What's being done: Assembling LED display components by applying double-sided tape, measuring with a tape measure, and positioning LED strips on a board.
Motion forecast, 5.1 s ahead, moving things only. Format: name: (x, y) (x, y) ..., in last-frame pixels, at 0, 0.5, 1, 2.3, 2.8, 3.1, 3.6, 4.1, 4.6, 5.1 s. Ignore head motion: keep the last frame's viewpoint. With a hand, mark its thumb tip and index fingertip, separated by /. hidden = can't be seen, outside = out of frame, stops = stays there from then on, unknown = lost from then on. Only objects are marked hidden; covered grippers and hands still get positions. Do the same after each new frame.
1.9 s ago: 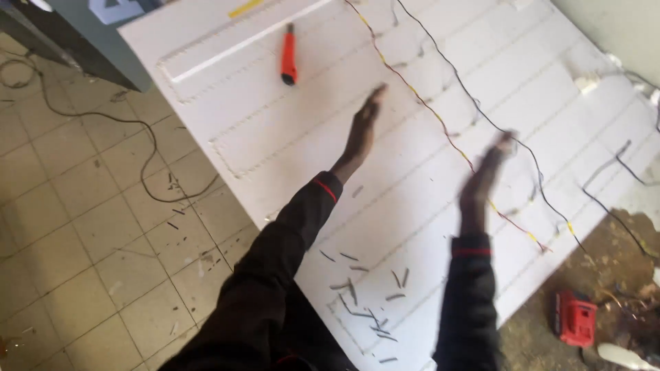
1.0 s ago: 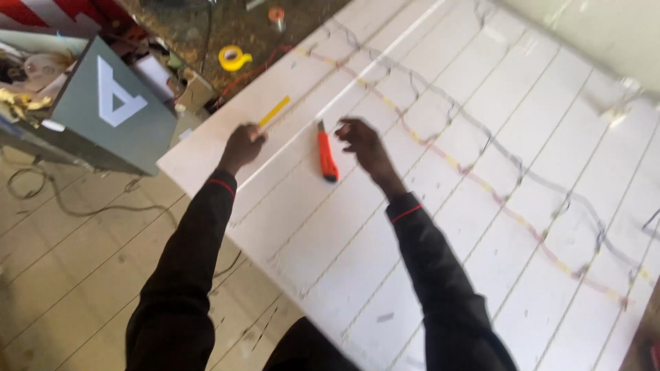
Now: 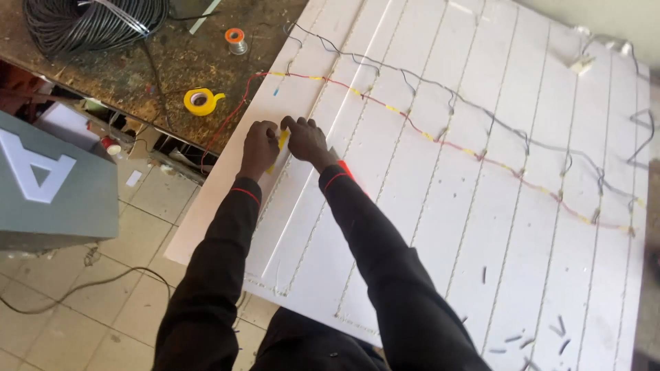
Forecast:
short strip of yellow tape: (283, 139) (290, 132) (295, 135) (486, 234) (523, 205) (577, 212) (623, 199) (614, 195) (573, 175) (601, 175)
long thin black wire with branch leads: (474, 105) (474, 105) (474, 105) (474, 105) (474, 105) (474, 105) (474, 105) (446, 90) (460, 90) (447, 88)
left hand: (275, 135)/(275, 128) (282, 133)/(287, 125) (291, 137)/(292, 132) (487, 234)/(486, 232) (486, 169)/(491, 163) (519, 187)/(523, 184) (597, 169)/(608, 163) (597, 170)/(599, 171) (605, 172)/(617, 165) (593, 173)/(599, 171)
right hand: (291, 135)/(285, 127) (297, 130)/(296, 127) (401, 114)/(403, 98) (476, 229)/(474, 225) (526, 196)/(516, 194) (584, 202)/(573, 201) (626, 195)/(615, 195) (615, 198)/(610, 198) (572, 180)/(564, 179) (595, 177)/(593, 176)

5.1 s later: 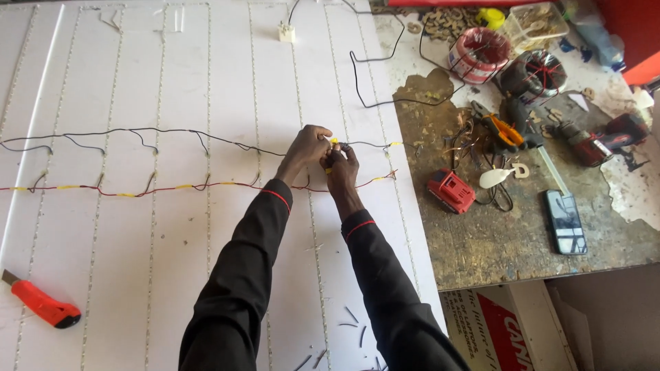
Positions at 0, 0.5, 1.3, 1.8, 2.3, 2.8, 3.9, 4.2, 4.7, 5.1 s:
short strip of yellow tape: (333, 141) (329, 149) (328, 138) (327, 131) (325, 158) (333, 159) (330, 156) (331, 162) (332, 148) (331, 150)
left hand: (325, 144)/(335, 136) (323, 144)/(329, 144) (331, 145)/(334, 141) (329, 151)/(333, 150) (318, 152)/(330, 156) (322, 167)/(329, 166) (324, 160)/(331, 157) (326, 152)/(334, 150) (326, 169)/(334, 167) (329, 168)/(333, 162)
right hand: (335, 144)/(335, 143) (329, 148)/(328, 155) (338, 129)/(336, 137) (342, 155)/(346, 129) (327, 158)/(324, 145) (333, 149)/(333, 150) (332, 160)/(332, 151) (332, 161)/(329, 157) (339, 145)/(335, 143) (335, 148)/(340, 154)

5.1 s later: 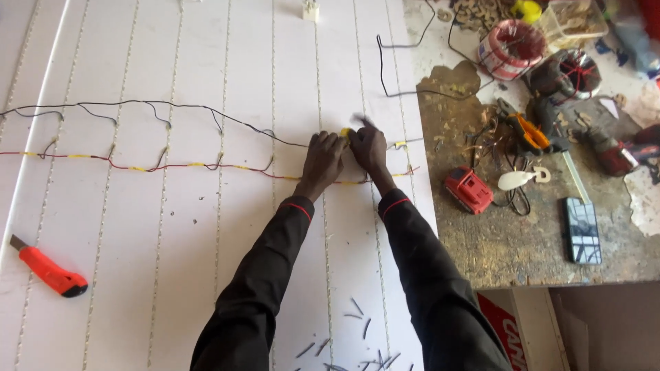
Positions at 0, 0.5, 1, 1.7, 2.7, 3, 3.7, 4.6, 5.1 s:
short strip of yellow tape: (344, 133) (348, 143) (349, 155) (348, 142) (351, 145) (346, 135) (348, 150) stops
left hand: (341, 151)/(346, 146) (343, 144)/(346, 141) (345, 147)/(352, 144) (345, 135)/(336, 126) (346, 140)/(345, 143) (346, 137)/(342, 145) (337, 144)/(348, 134) (342, 143)/(340, 151) (345, 152)/(348, 143)
right hand: (348, 131)/(353, 138) (355, 141)/(352, 139) (356, 144)/(353, 147) (349, 147)/(352, 141) (357, 149)/(355, 152) (354, 147)/(351, 147) (352, 149)/(351, 145) (352, 152)/(350, 149) (354, 149)/(355, 148)

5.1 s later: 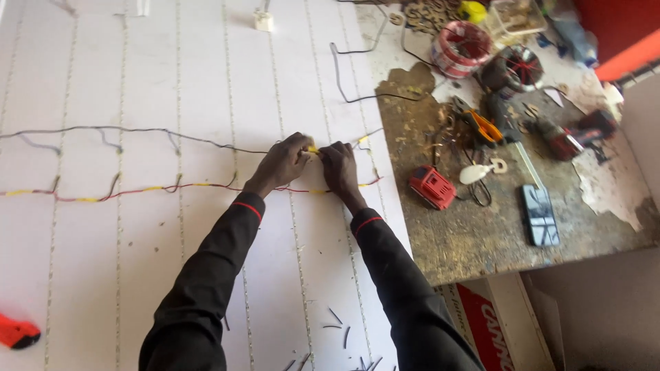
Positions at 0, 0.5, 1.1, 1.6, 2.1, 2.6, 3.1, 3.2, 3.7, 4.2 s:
left hand: (308, 156)/(311, 147) (310, 156)/(317, 155) (309, 146)/(311, 153) (307, 149)/(314, 137) (308, 154)/(311, 150) (310, 143)/(311, 151) (311, 151)/(315, 152) stops

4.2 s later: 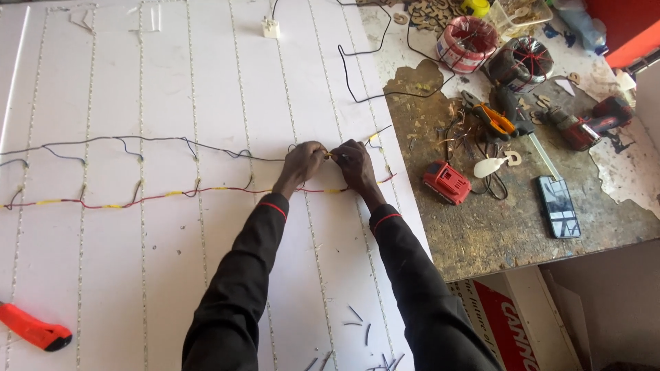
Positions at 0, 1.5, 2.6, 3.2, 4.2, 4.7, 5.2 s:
short strip of yellow tape: (328, 155) (325, 147) (314, 148) hidden hidden hidden hidden
long thin black wire with branch leads: (132, 137) (141, 137) (140, 139) (116, 145) (96, 158) stops
left hand: (324, 152)/(326, 159) (318, 145)/(318, 150) (311, 149)/(313, 148) (309, 160)/(310, 150) outside outside outside
right hand: (330, 155)/(331, 152) (330, 152)/(330, 145) (366, 151)/(359, 151) (366, 157)/(357, 152) outside outside outside

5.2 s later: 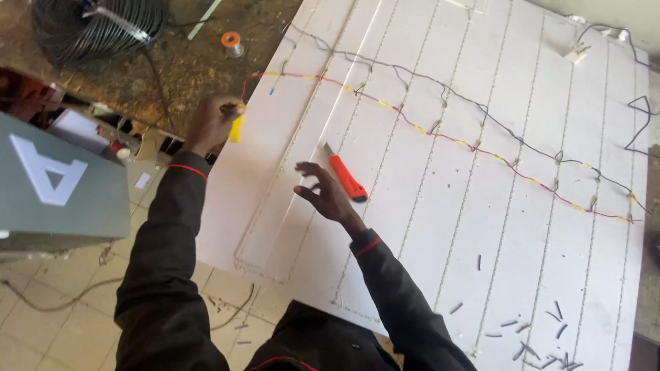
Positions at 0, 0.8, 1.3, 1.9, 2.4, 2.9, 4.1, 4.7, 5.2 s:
roll of yellow tape: (237, 128) (267, 181) (239, 159) (230, 153) (229, 171) (246, 186) (242, 185) (240, 179) (247, 178)
left hand: (245, 109)/(242, 104) (272, 146)/(273, 144) (253, 112)/(258, 112) (278, 31)/(282, 32) (283, 41)/(287, 41) (306, 98)/(306, 95) (299, 108)/(304, 96) (294, 113)/(301, 97) (297, 121)/(305, 103)
right hand: (293, 189)/(297, 165) (271, 194)/(272, 182) (256, 150)/(248, 163) (240, 160)/(247, 165) (233, 173)/(241, 182) (233, 183)/(247, 186) (235, 187)/(245, 185) (228, 179)/(237, 174) (234, 177)/(243, 174)

